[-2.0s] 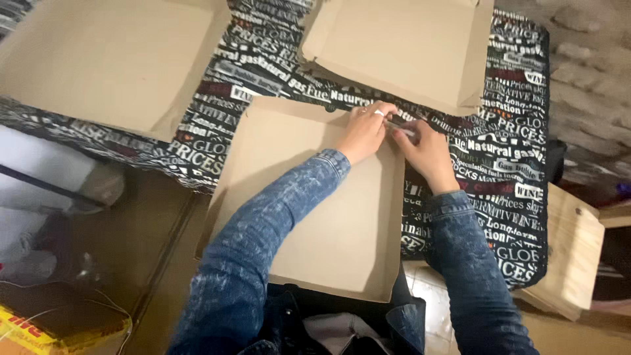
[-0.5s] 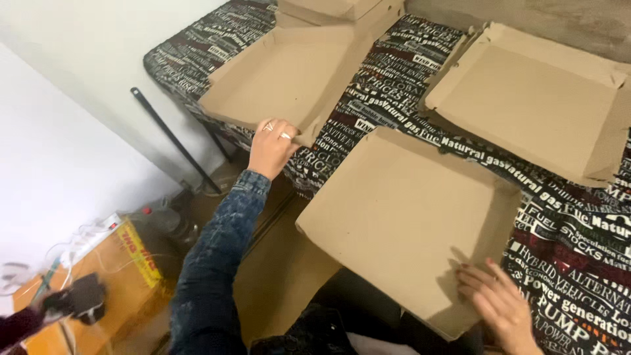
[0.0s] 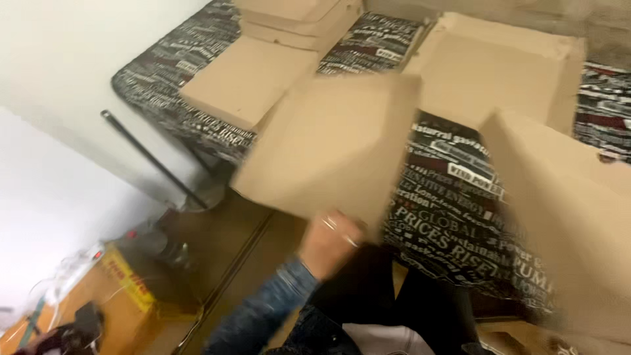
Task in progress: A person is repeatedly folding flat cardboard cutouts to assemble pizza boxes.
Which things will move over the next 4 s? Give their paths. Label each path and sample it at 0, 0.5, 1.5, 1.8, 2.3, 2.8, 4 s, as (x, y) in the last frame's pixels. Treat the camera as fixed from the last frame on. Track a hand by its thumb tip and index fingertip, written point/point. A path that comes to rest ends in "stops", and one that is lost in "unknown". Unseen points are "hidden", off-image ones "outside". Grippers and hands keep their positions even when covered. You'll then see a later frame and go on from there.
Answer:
cardboard pizza box lid: (503, 220) outside (450, 196) (455, 206) (458, 221) (460, 216) (463, 215)
cardboard pizza box tray: (330, 153) (425, 200) hidden hidden hidden hidden hidden
left hand: (359, 222)/(355, 231) (432, 227)/(438, 208) (421, 117)/(398, 117) (415, 119)/(399, 117) (412, 130)/(408, 134) (405, 147)/(404, 139) (410, 117)/(382, 125)

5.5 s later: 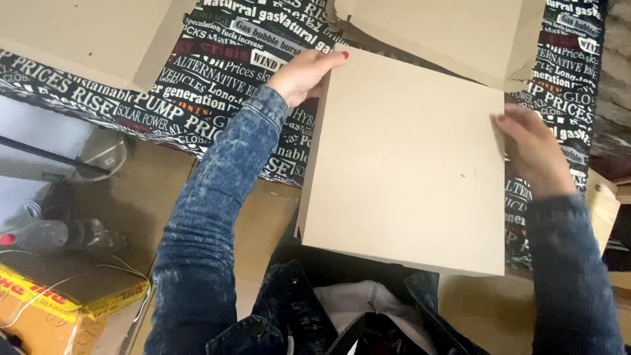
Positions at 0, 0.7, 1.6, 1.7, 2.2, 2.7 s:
left hand: (346, 58)/(345, 72) (344, 37)/(323, 58) (291, 221)/(295, 198) (293, 224)/(300, 206) (297, 224)/(303, 195) (290, 215)/(284, 211)
right hand: (497, 118)/(499, 110) (491, 250)/(489, 228) (479, 275)/(482, 256) (485, 273)/(464, 261) (472, 269)/(466, 270) (475, 264)/(467, 267)

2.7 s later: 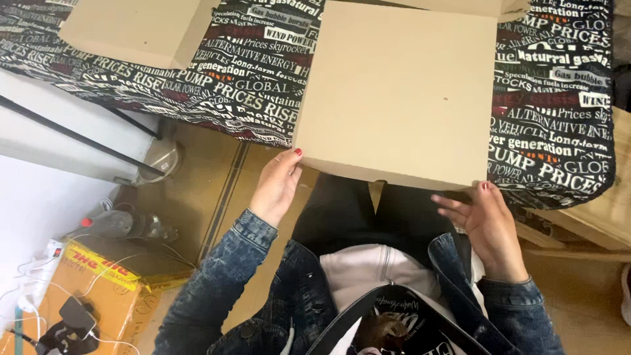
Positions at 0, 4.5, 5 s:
cardboard pizza box lid: (397, 94) outside outside
cardboard pizza box cutout: (463, 5) outside (374, 118)
left hand: (299, 154)/(294, 151) outside (353, 193)/(358, 165)
right hand: (480, 184)/(473, 189) (420, 192)/(417, 193) (509, 101)/(508, 95)

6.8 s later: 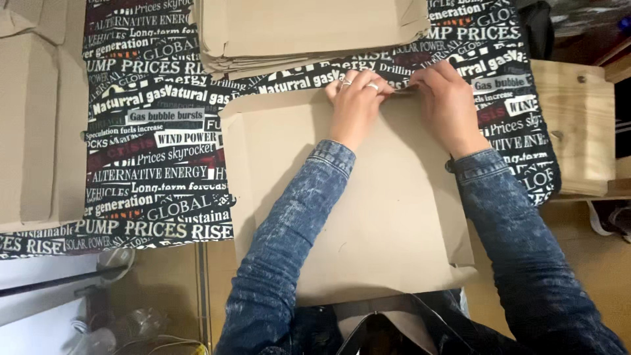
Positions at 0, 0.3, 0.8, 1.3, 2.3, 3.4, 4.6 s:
cardboard pizza box cutout: (345, 197) (344, 194) (343, 187) (349, 189) (350, 190) (311, 188) (340, 195)
left hand: (385, 97)/(392, 96) (379, 90)/(389, 87) (248, 132)/(221, 112) (233, 139)/(231, 138) (228, 128)/(213, 126) (200, 154)/(187, 131) (245, 118)/(241, 117)
right hand: (426, 81)/(414, 82) (419, 87)/(413, 83) (381, 60)/(375, 57) (243, 92)/(237, 98) (235, 108)/(229, 115) (413, 105)/(409, 111) (248, 98)/(242, 101)

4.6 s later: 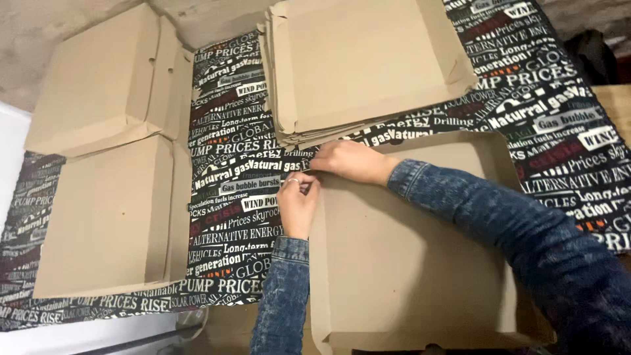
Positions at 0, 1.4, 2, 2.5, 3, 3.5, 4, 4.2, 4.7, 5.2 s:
cardboard pizza box cutout: (414, 247) (395, 262) (396, 259) (394, 254) (402, 211) (416, 253) (409, 260) (392, 261) (262, 277) (260, 280)
cardboard pizza box cutout: (367, 61) (367, 61) (367, 61) (367, 61) (367, 61) (367, 61) (367, 61) (367, 61) (367, 61) (354, 59)
left hand: (316, 181)/(313, 180) (297, 186)/(295, 181) (294, 188)/(294, 183) (286, 180)/(285, 177) (222, 217)/(236, 209) (303, 198)/(303, 187) outside/(300, 313) outside/(295, 322) (194, 353)/(187, 340) outside
right hand: (321, 165)/(315, 168) (323, 165)/(314, 156) (300, 163)/(299, 168) (296, 176)/(292, 172) (423, 114)/(410, 114) (466, 154)/(458, 154) (547, 271)/(526, 244) (518, 306)/(501, 265) (396, 291)/(372, 258) (383, 123)/(374, 108)

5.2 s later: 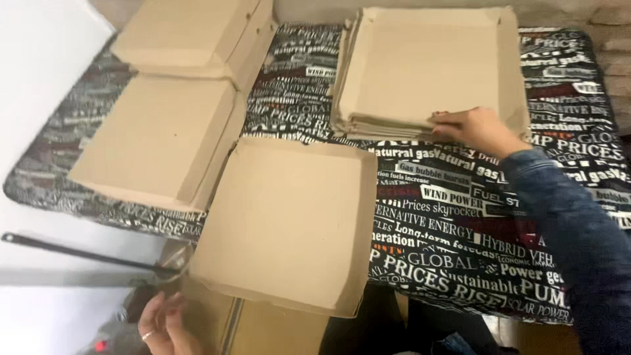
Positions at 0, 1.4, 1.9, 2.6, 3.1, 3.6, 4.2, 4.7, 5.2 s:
cardboard pizza box cutout: (434, 69) (484, 161) outside (563, 264) (541, 298) (527, 273) (551, 281) (545, 276) (534, 285)
cardboard pizza box cutout: hidden (436, 74) (445, 128) (435, 74) (448, 85) stops
left hand: (176, 306)/(160, 297) (414, 351)/(428, 343) (489, 212)/(497, 196) (399, 145)/(411, 134) (512, 348)/(496, 282) (416, 199)/(403, 187) (415, 186)/(416, 185) (420, 185)/(420, 182) (427, 184)/(417, 175)
right hand: (436, 135)/(432, 120) (588, 219)/(540, 199) outside outside (562, 327)/(537, 300) (433, 160)/(425, 151) (448, 155)/(439, 165) (439, 164)/(432, 169) (431, 182)/(424, 170)

